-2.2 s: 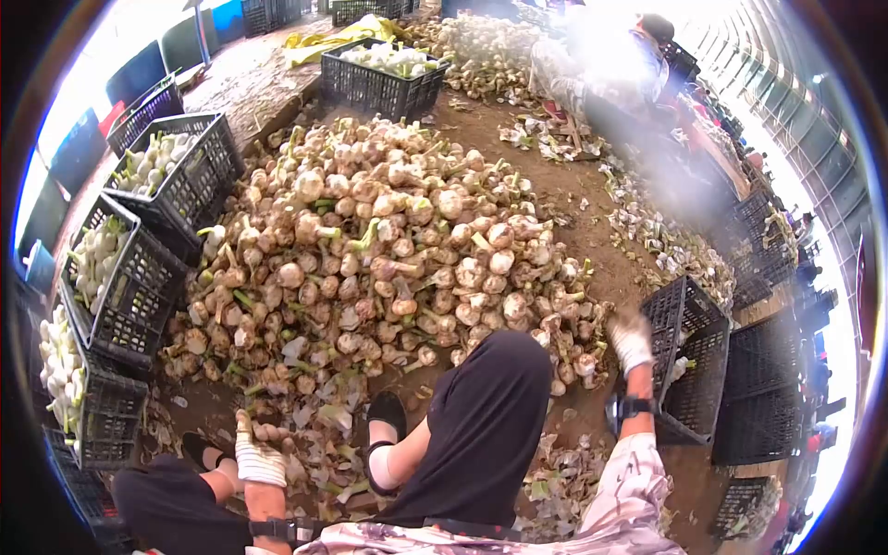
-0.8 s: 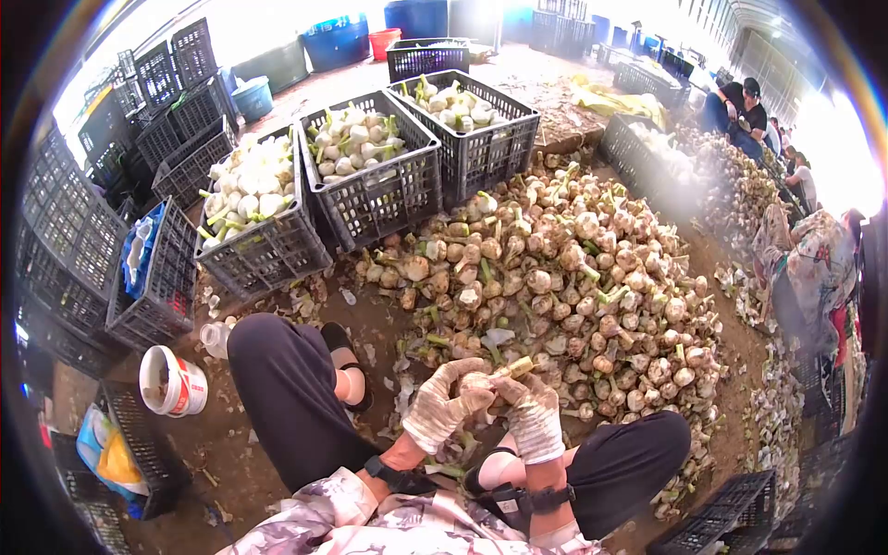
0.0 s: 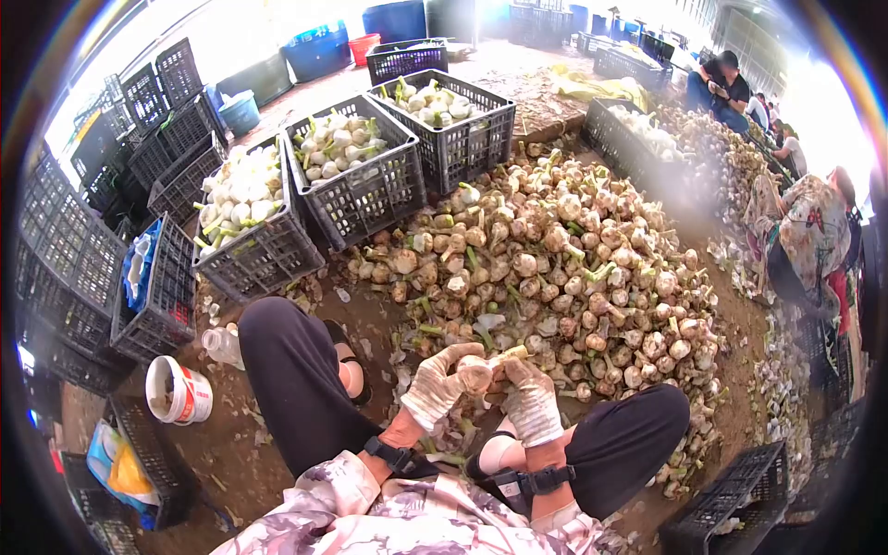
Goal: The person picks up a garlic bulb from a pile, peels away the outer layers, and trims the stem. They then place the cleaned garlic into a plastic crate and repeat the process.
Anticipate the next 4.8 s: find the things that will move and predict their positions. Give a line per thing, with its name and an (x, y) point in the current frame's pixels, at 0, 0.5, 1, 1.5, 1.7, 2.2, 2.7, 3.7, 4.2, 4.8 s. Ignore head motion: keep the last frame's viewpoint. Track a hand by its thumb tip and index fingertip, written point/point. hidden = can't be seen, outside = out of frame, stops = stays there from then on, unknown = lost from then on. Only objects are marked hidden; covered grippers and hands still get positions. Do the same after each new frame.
left hand: (483, 370)/(480, 350) (471, 356)/(478, 349) (450, 337)/(476, 369) (471, 357)/(481, 355) (464, 350)/(472, 357) (456, 347)/(461, 349) (464, 351)/(459, 348) (450, 342)/(462, 339) (448, 343)/(455, 341) (430, 346)/(444, 353)
right hand: (511, 363)/(501, 368) (504, 372)/(498, 362) (491, 377)/(493, 356) (502, 394)/(502, 386) (504, 391)/(504, 387) (522, 368)/(522, 363) (482, 369)/(484, 358) (498, 382)/(497, 372) (492, 372)/(495, 357) (493, 369)/(489, 364)

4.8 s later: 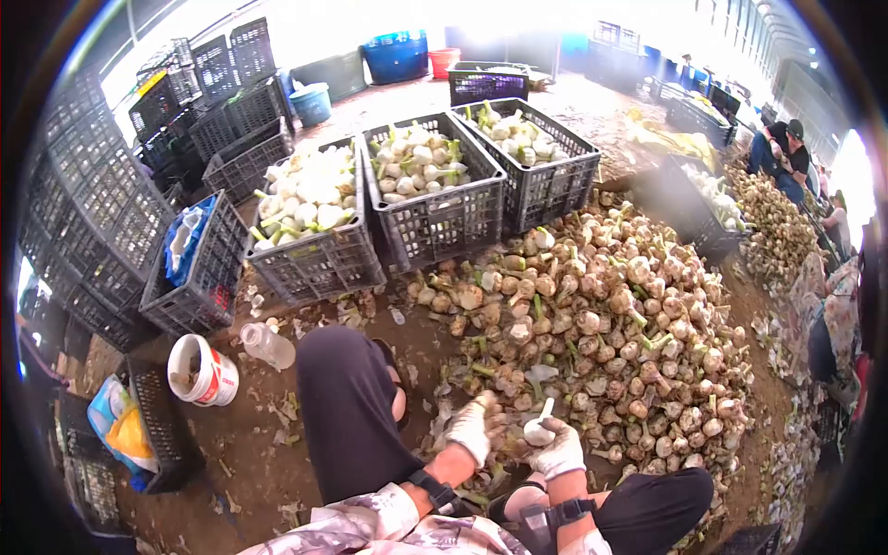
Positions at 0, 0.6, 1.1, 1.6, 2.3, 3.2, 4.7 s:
garlic bulb with short stem: (537, 432) (518, 111) hidden hidden hidden hidden hidden
garlic bulb with pale stem: hidden hidden (676, 345) (549, 406) (502, 385) (530, 424) (539, 429)
left hand: (488, 395)/(500, 402) (500, 401)/(507, 416) (536, 403)/(540, 405) (537, 404)/(546, 378) (484, 370)/(512, 383) (530, 406)/(531, 396) (548, 438)/(548, 401)
right hand: (543, 425)/(540, 419) (660, 320)/(667, 301) (686, 352)/(687, 347) (583, 409)/(581, 394) (485, 487)/(485, 475) (558, 429)/(550, 418) (564, 430)/(564, 415)

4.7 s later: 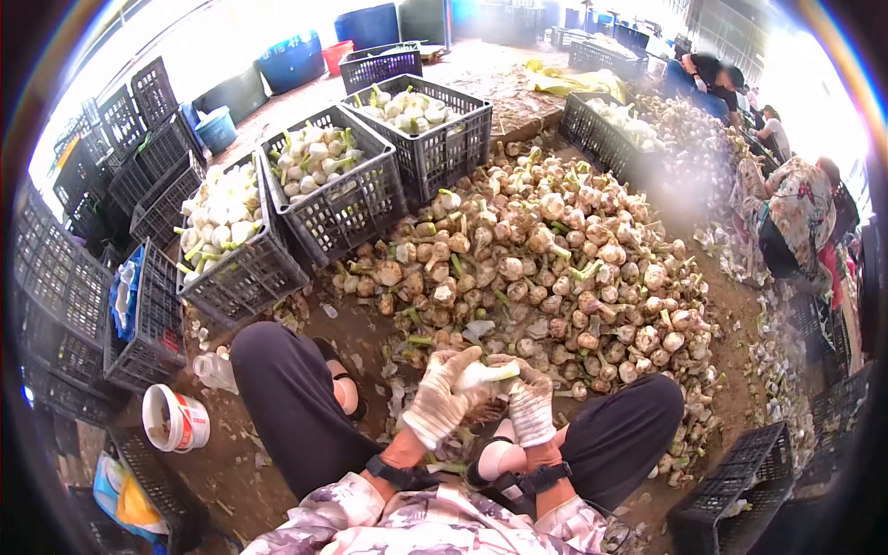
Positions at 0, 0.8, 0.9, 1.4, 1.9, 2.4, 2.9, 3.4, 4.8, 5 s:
garlic bulb with pale stem: (470, 380) (473, 383) (476, 381) (465, 377) (462, 378) (438, 372) (459, 383) (453, 381) (442, 381) (465, 383)
left hand: (481, 387)/(471, 350) (442, 355)/(485, 359) (442, 355)/(485, 360) (442, 366)/(456, 354) (451, 361)/(460, 362) (421, 354)/(433, 346) (460, 368)/(464, 356) (457, 366)/(459, 354) (413, 346)/(442, 356) (455, 356)/(466, 357)
right hand: (498, 376)/(495, 361) (505, 384)/(501, 374) (511, 380)/(506, 370) (505, 379)/(497, 367) (518, 367)/(515, 361) (477, 386)/(476, 372) (483, 378)/(480, 376) (482, 381)/(478, 374) (478, 397)/(473, 373) (475, 395)/(477, 371)

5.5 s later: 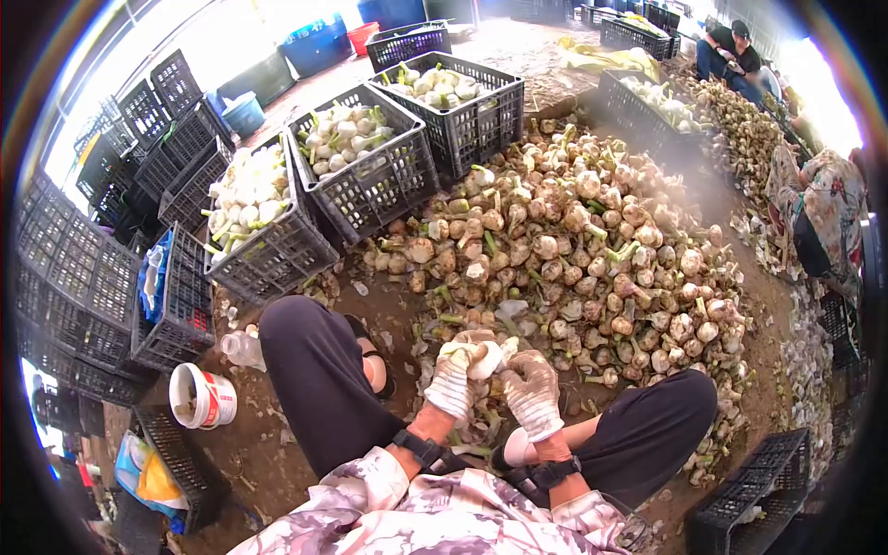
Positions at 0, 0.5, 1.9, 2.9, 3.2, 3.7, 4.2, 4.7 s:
garlic bulb with pale stem: (484, 359) (462, 367) hidden hidden hidden hidden hidden hidden
left hand: (478, 342)/(488, 338) (454, 336)/(480, 329) (481, 342)/(489, 346) (494, 364)/(493, 338) (494, 359)/(497, 344) (495, 352)/(503, 350) (475, 336)/(498, 359) (487, 351)/(506, 359)
right hand: (503, 368)/(509, 362) (526, 366)/(517, 352) (559, 319)/(558, 298) (507, 363)/(506, 354) (524, 365)/(518, 356) (527, 371)/(523, 364) (520, 378)/(516, 363) (523, 368)/(522, 359)

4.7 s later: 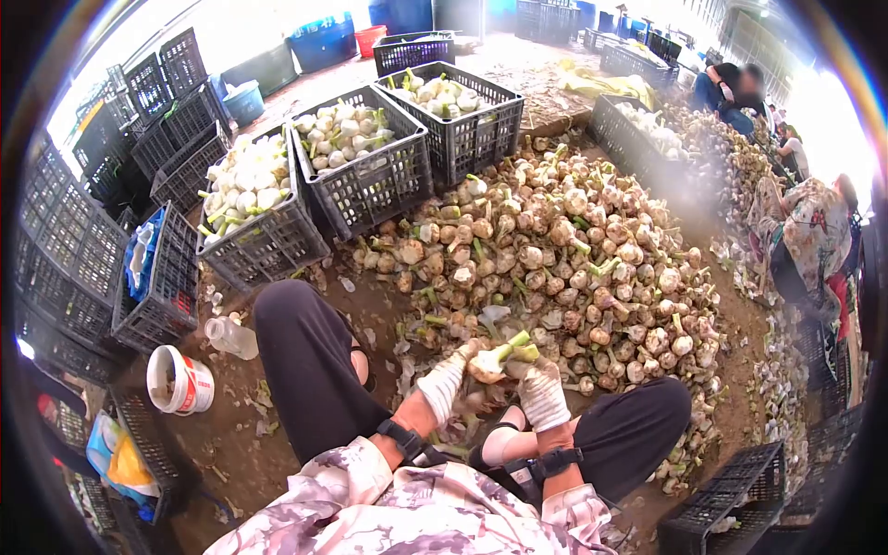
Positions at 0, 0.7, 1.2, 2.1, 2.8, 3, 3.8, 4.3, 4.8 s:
garlic bulb with long green stem: (486, 366) (479, 374) (483, 360) (483, 362) (481, 359) (483, 361) (481, 372) (467, 332) (473, 361)
left hand: (474, 347)/(492, 356) (481, 351)/(493, 355) (494, 369)/(490, 332) (469, 342)/(477, 345) (477, 344)/(483, 338) (490, 350)/(489, 344) (482, 348)/(490, 353) (456, 327)/(465, 311) (467, 351)/(473, 333)
right hand: (509, 365)/(508, 356) (520, 360)/(518, 356) (512, 351)/(510, 341) (505, 364)/(501, 355) (511, 361)/(510, 350) (505, 367)/(506, 359) (491, 375)/(489, 367) (479, 402)/(477, 385) (490, 355)/(490, 345)

